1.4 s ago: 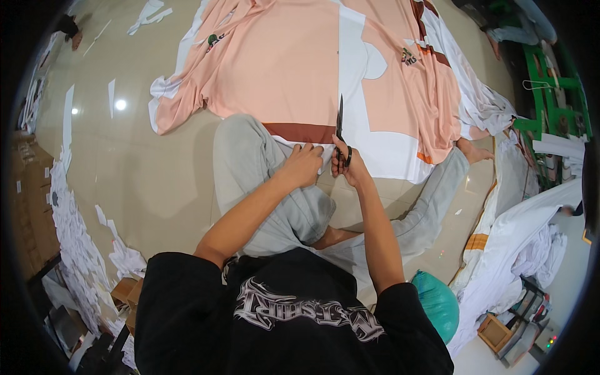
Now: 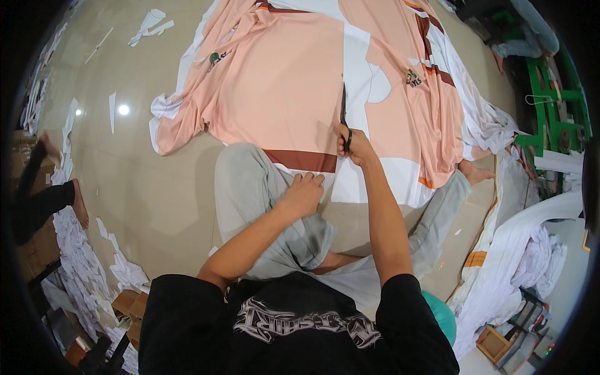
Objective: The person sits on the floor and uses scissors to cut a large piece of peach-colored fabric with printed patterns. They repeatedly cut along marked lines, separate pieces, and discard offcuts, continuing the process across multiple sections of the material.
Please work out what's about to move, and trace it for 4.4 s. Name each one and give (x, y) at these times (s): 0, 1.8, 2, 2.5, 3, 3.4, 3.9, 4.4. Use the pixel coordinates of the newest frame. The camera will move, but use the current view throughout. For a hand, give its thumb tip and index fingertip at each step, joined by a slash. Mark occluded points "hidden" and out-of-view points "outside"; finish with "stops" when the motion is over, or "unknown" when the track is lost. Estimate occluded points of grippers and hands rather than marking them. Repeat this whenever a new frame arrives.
black scissors: (344, 117) (347, 73) (356, 93) (374, 191) (394, 176) (406, 134) (410, 165) (415, 187)
large peach printed fabric: (323, 94) (321, 84) (326, 86) (340, 80) (349, 85) (339, 82) (333, 78) (340, 99)
left hand: (310, 201)/(314, 195) (315, 204)/(317, 195) (316, 171)/(318, 157) (288, 176)/(290, 154) (298, 98)/(292, 77) (213, 97)/(191, 85) (181, 149)/(156, 138) (186, 146)/(165, 135)
right hand: (336, 121)/(340, 137) (341, 75)/(347, 90) (345, 97)/(355, 111) (364, 207)/(383, 198) (379, 189)/(393, 188) (393, 145)/(410, 142) (399, 173)/(415, 174) (394, 189)/(410, 193)

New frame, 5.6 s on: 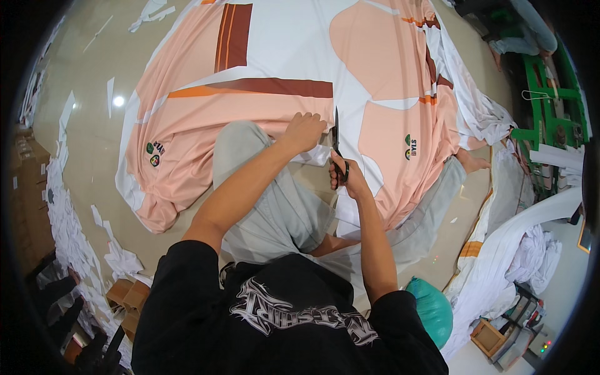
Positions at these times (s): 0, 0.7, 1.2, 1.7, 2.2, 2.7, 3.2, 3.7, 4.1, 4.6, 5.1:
black scissors: (337, 152) (337, 134) (336, 124) (336, 119) (339, 98) (336, 74) (332, 53) (332, 42) (333, 31) (333, 25) (394, 113)
large peach printed fabric: (314, 94) (312, 89) (311, 87) (310, 87) (307, 81) (306, 76) (300, 73) (305, 67) (311, 62) (307, 64) (313, 68)
left hand: (311, 134)/(320, 129) (314, 134)/(318, 129) (313, 136)/(317, 132) (313, 137)/(318, 134) (312, 136)/(317, 135) (315, 140)/(315, 140) (314, 142)/(316, 140) (314, 144)/(318, 143) (312, 146)/(319, 145) (314, 147)/(317, 144) (237, 95)/(223, 81)
right hand: (334, 152)/(333, 171) (333, 138)/(335, 157) (333, 127)/(334, 146) (330, 122)/(334, 139) (333, 100)/(339, 118) (331, 75)/(337, 92) (327, 51)/(332, 69) (324, 39)/(329, 52) (326, 25)/(330, 40) (325, 22)/(329, 34) (382, 123)/(401, 118)

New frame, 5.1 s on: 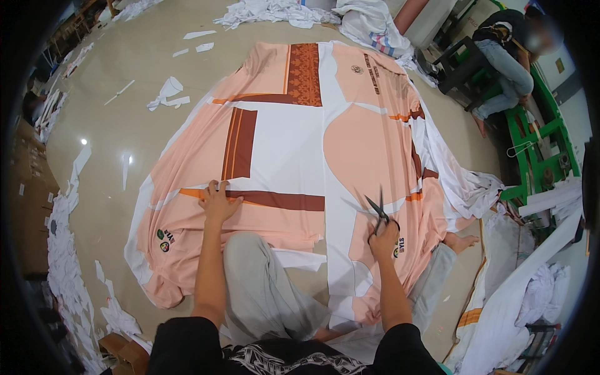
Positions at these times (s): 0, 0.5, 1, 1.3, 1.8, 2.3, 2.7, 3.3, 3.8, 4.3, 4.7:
black scissors: (382, 215) (383, 247) (381, 184) (394, 239) (393, 220) (384, 221) (378, 250) (330, 289) (320, 285) (318, 271) (318, 273)
large peach printed fabric: (309, 178) (329, 173) (326, 176) (339, 186) (330, 190) (311, 186) (313, 194) (312, 207) (312, 213) (305, 216) (298, 216)
left hand: (241, 200)/(229, 184) (213, 248)/(208, 239) (296, 193)/(294, 168) (299, 244)/(301, 217) (250, 155)/(239, 141) (152, 238)/(133, 235) (167, 279)/(150, 282) (293, 256)/(292, 249) (295, 255)/(298, 243) (300, 262)/(302, 251) (303, 261)/(305, 254)
right hand: (371, 225)/(389, 218) (373, 260)/(387, 254) (373, 199)/(387, 191) (385, 251)/(399, 246) (384, 233)/(400, 227) (374, 231)/(391, 223) (367, 259)/(387, 254) (330, 293)/(326, 305) (317, 290)/(317, 302) (316, 277)/(316, 291) (314, 279)/(321, 293)

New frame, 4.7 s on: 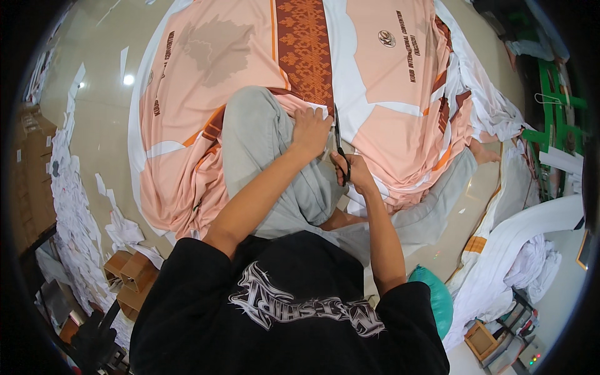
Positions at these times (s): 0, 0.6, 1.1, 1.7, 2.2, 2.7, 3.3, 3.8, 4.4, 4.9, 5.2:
black scissors: (339, 145) (339, 128) (340, 115) (339, 106) (338, 89) (335, 70) (335, 54) (332, 46) (329, 28) (328, 18) (328, 18)
left hand: (322, 131)/(325, 123) (323, 138)/(325, 126) (324, 137)/(323, 129) (325, 138)/(323, 132) (327, 137)/(324, 133) (333, 138)/(325, 129) (313, 68)/(291, 31) (312, 71)/(288, 32) stops
right hand: (334, 152)/(340, 170) (334, 136)/(339, 154) (334, 120)/(339, 140) (331, 108)/(337, 126) (328, 91)/(336, 110) (329, 71)/(336, 90) (328, 54)/(336, 73) (324, 47)/(334, 64) (323, 27)/(331, 45) (322, 16)/(329, 33) (319, 14)/(328, 31)

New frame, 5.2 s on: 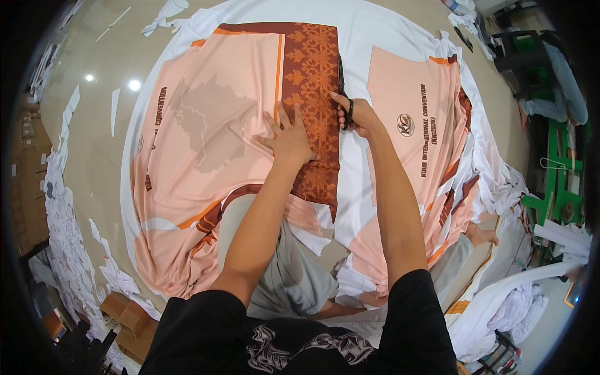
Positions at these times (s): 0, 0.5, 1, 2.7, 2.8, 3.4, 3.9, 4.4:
black scissors: (343, 94) (342, 79) (340, 62) (343, 54) (354, 66) (402, 268) (439, 296) hidden
large peach printed fabric: (322, 150) (321, 148) (320, 143) (408, 151) stops
peach printed fabric panel: hidden hidden hidden (227, 148) (212, 152) (190, 149) (172, 156) (197, 122)
left hand: (317, 161)/(294, 107) (317, 162)/(295, 108) (317, 163)/(295, 109) (334, 229)/(328, 222) (332, 206)/(329, 199) (217, 167)/(216, 164) unknown
right hand: (334, 90)/(341, 109) (332, 74)/(340, 92) (330, 57)/(338, 75) (334, 41)/(339, 58) (346, 61)/(352, 78) (403, 265)/(394, 270) (434, 298)/(420, 298) (403, 306)/(394, 312)

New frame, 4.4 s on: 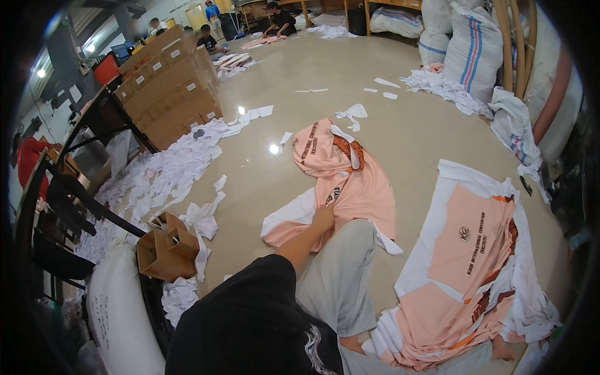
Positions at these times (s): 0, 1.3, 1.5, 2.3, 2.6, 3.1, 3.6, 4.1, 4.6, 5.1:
peach printed fabric panel: (337, 187) (322, 142) stops
white fabric strip: hidden hidden hidden (402, 299) (388, 312) (397, 303) (375, 288) (370, 285) (370, 284) (334, 259)
left hand: (333, 211)/(326, 203) (212, 242)/(205, 237) (227, 235)/(222, 230) (398, 289)/(403, 283) (387, 294)/(390, 299) (397, 289)/(398, 293) (375, 271)/(374, 278) (377, 274)/(370, 280) (374, 275)/(368, 281) (331, 251)/(338, 253)
right hand: outside outside (404, 366)/(416, 366) (388, 295)/(393, 290) (368, 313)/(377, 302) (392, 314)/(400, 306) (383, 297)/(382, 293) (377, 292)/(375, 292) (379, 291)/(377, 284) (336, 271)/(330, 259)

